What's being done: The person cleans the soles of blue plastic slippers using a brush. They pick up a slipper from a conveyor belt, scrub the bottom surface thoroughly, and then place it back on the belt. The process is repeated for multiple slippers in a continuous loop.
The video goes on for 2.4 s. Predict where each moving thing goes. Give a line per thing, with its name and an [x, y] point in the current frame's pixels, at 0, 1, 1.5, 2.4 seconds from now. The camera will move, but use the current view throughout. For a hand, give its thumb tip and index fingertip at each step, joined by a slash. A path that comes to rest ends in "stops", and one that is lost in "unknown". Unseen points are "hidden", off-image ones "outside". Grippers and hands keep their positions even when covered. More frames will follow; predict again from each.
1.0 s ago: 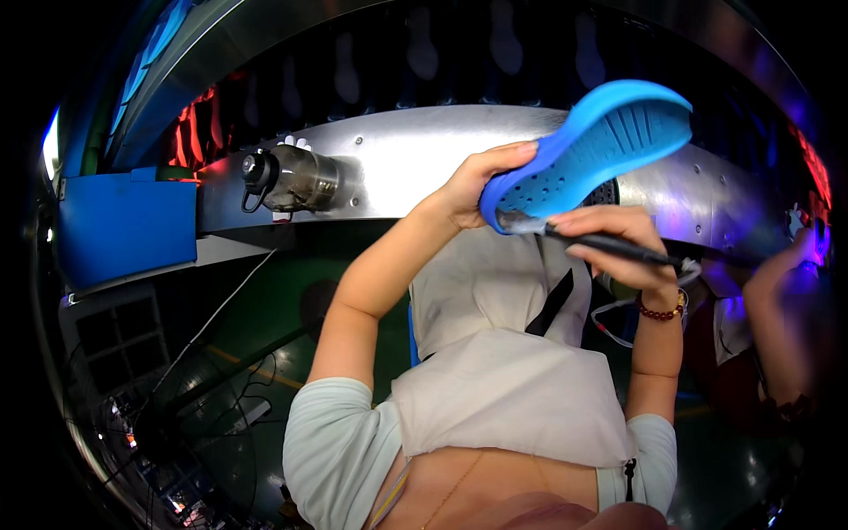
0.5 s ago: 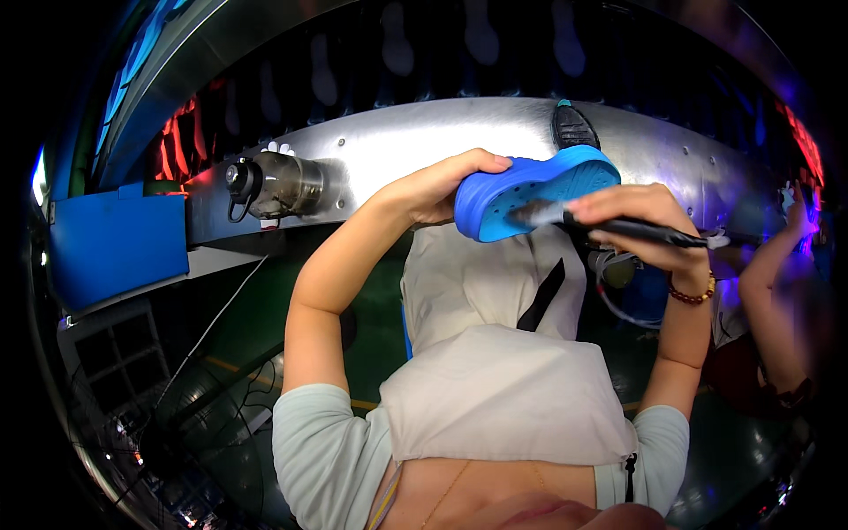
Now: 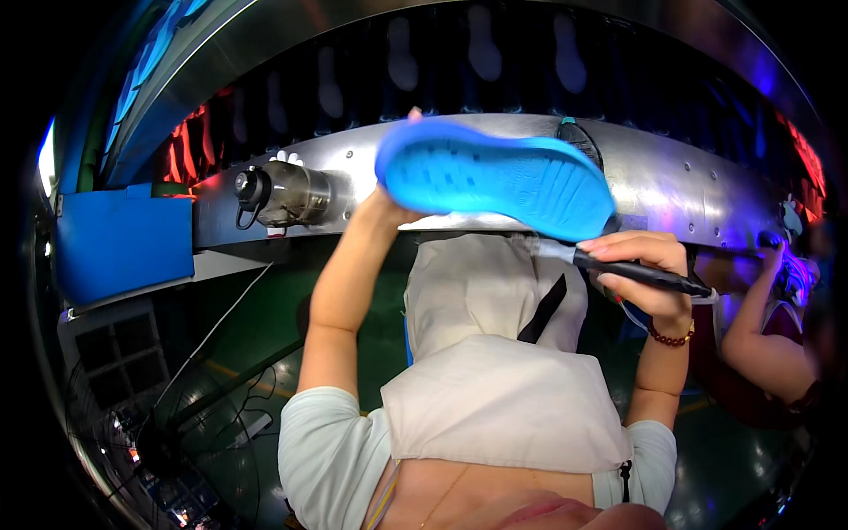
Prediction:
blue slipper sole: [494, 178] [488, 149] [499, 131] [558, 208]
black-handled brush: [620, 268] [572, 262] [587, 229] [580, 280]
left hand: [415, 124]/[479, 139] [408, 116]/[502, 104] [416, 112]/[502, 94] [532, 170]/[553, 182]
right hand: [595, 268]/[589, 247] [560, 268]/[551, 248] [586, 233]/[577, 213] [568, 280]/[555, 270]

